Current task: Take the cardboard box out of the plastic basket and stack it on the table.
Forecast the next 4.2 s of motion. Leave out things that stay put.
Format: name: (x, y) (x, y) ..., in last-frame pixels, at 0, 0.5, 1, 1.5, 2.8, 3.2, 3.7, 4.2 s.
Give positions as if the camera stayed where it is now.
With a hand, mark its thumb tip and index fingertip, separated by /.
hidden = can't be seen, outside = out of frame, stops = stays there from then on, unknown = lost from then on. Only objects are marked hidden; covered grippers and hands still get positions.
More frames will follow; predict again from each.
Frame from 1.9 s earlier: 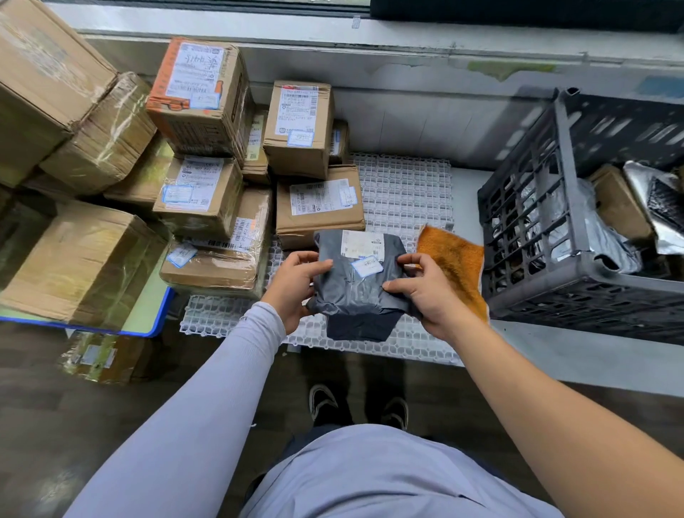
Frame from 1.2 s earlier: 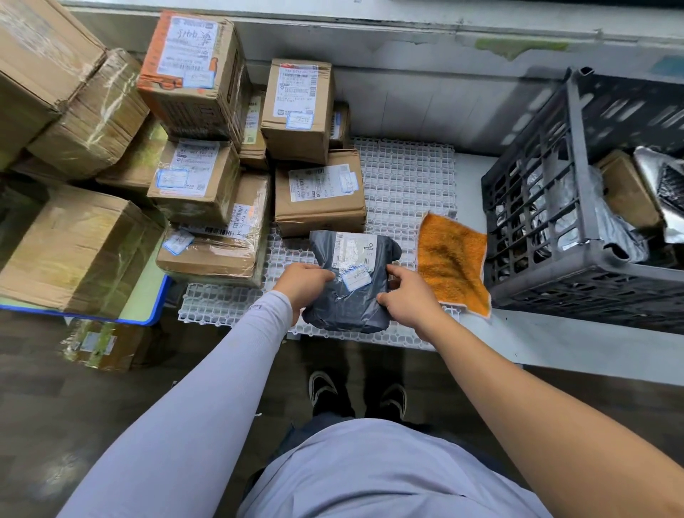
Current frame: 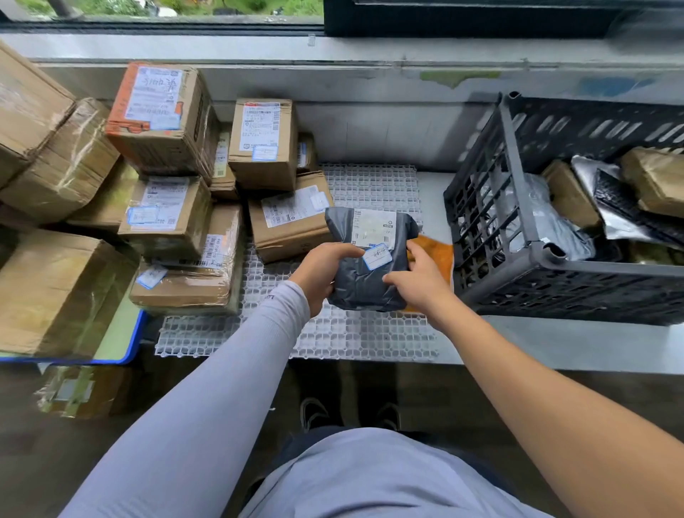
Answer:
dark gray plastic-wrapped parcel: (370, 257) (394, 222) (361, 161) (351, 150) (345, 148) (348, 152) stops
left hand: (364, 254)/(368, 253) (391, 222)/(399, 226) (362, 160)/(370, 163) (363, 139)/(367, 146) (351, 176)/(334, 153) (330, 162)/(337, 137) (330, 164)/(336, 137) (361, 162)/(355, 128)
right hand: (383, 280)/(398, 242) (404, 240)/(421, 205) (377, 167)/(385, 144) (353, 141)/(348, 127) (361, 174)/(350, 146) (361, 175)/(349, 146) (362, 174)/(350, 145) (364, 162)/(366, 130)

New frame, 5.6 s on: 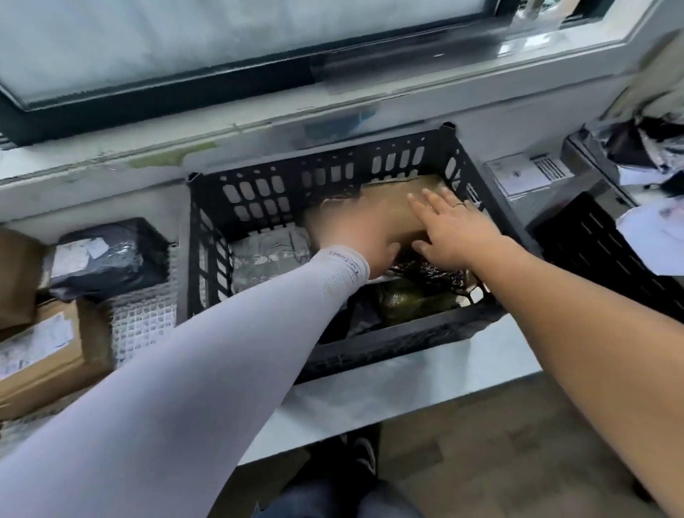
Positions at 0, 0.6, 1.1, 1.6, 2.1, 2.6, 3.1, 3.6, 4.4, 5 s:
small flat taped cardboard box: (398, 208) (405, 206) (393, 204) (379, 187) (359, 177) (290, 186) (136, 233) (74, 276) (70, 328) (68, 350)
left hand: (398, 244)/(384, 200) (405, 248)/(390, 188) (397, 235)/(382, 195) (388, 226)/(371, 184) (377, 227)/(351, 176) (296, 247)/(264, 193) (108, 307)/(74, 254) (29, 347)/(2, 301) (16, 388)/(4, 346) outside
right hand: (412, 241)/(411, 189) (409, 246)/(400, 187) (408, 234)/(393, 191) (408, 220)/(385, 181) (396, 223)/(367, 173) (320, 239)/(283, 187) (141, 294)/(88, 244) (58, 338)/(14, 294) (57, 372)/(18, 339) (43, 406)/(11, 367)

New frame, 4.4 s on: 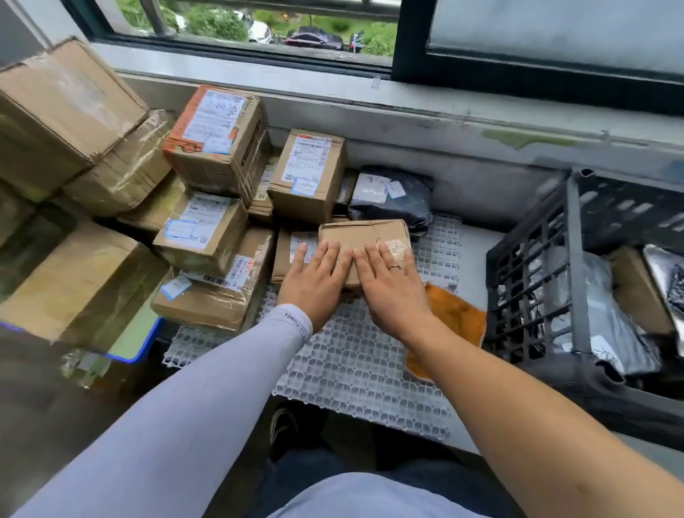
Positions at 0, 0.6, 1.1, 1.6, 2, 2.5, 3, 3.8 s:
small flat taped cardboard box: (364, 248) (333, 261) (329, 265) (327, 247) (327, 246) (341, 238) (334, 226) (329, 231)
left hand: (341, 281)/(346, 243) (307, 292)/(319, 255) (314, 297)/(315, 259) (301, 270)/(310, 242) (317, 272)/(327, 239) (323, 261)/(325, 233) (319, 253)/(320, 230) (292, 239)/(294, 223)
right hand: (373, 285)/(360, 243) (338, 303)/(333, 260) (351, 305)/(346, 264) (343, 278)/(348, 249) (343, 279)/(346, 254) (349, 261)/(364, 214) (339, 244)/(375, 195) (356, 235)/(365, 219)

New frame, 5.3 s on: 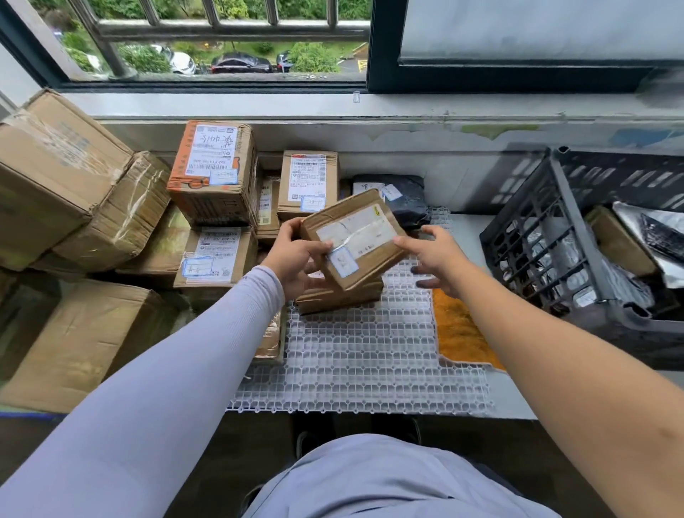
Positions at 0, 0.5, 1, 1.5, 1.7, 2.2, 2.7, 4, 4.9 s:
small flat taped cardboard box: (355, 239) (368, 241) (360, 209) (339, 177) (306, 171) (289, 172) (290, 169) (283, 170) (283, 170)
left hand: (333, 251)/(317, 224) (341, 259)/(323, 239) (334, 248)/(331, 205) (315, 217)/(312, 178) (277, 202)/(278, 166) (273, 190)/(276, 169) (288, 193)/(282, 165) (558, 207)/(524, 180) outside/(675, 193)
right hand: (393, 239)/(418, 229) (387, 249)/(408, 226) (381, 210)/(395, 191) (365, 176)/(377, 157) (327, 177)/(334, 153) (301, 207)/(310, 158) (306, 198)/(315, 154) (557, 200)/(560, 162) outside

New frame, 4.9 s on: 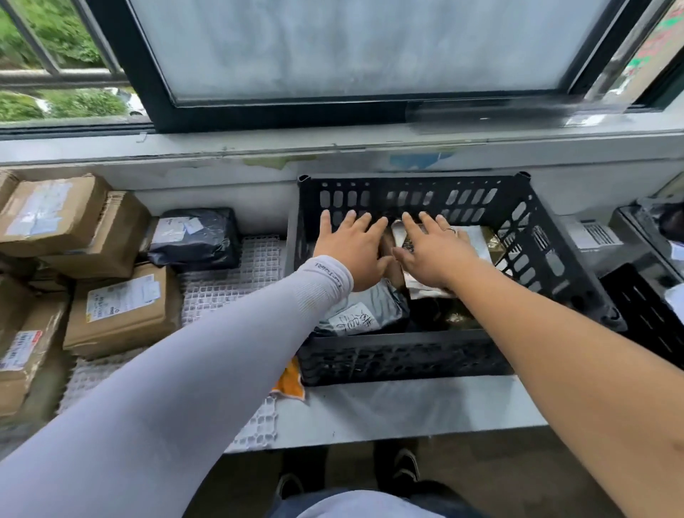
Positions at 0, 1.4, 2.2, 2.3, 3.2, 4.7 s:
black bubble mailer: hidden (485, 258) (437, 222) (425, 223) (67, 284) (41, 219)
left hand: (391, 254)/(382, 214) (436, 275)/(434, 240) (378, 240)/(369, 204) (370, 240)/(360, 203) (124, 274)/(139, 266) (100, 248)/(103, 235)
right hand: (395, 247)/(406, 212) (470, 276)/(446, 237) (405, 227)/(386, 196) (394, 227)/(375, 194) (214, 254)/(206, 240) (134, 203)/(196, 172)

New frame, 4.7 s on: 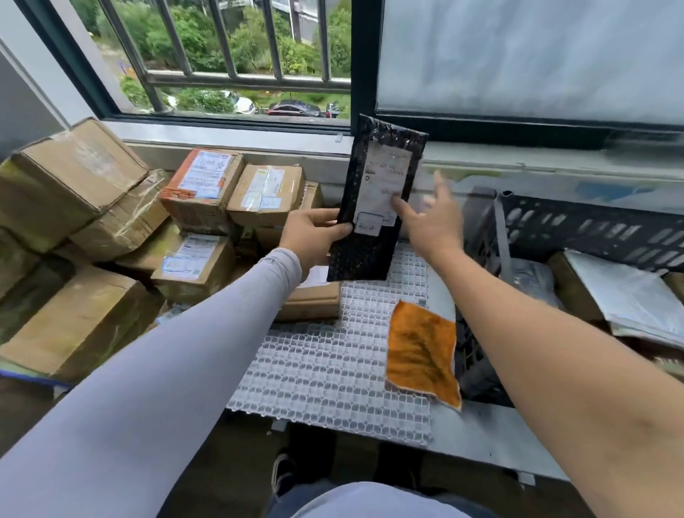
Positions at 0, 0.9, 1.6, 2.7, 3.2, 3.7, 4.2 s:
black bubble mailer: (376, 200) (325, 246) (373, 327) (364, 315) (364, 307) (359, 305) (360, 302)
left hand: (351, 230)/(350, 219) (289, 261)/(297, 258) (349, 339)/(347, 318) (363, 361)/(351, 327) (360, 350)/(348, 322) (350, 348)/(340, 319) (346, 349)/(337, 320)
right hand: (390, 196)/(433, 175) (335, 252)/(339, 248) (392, 324)/(395, 321) (365, 336)/(379, 315) (360, 331)/(375, 307) (350, 332)/(366, 307) (345, 334)/(363, 308)

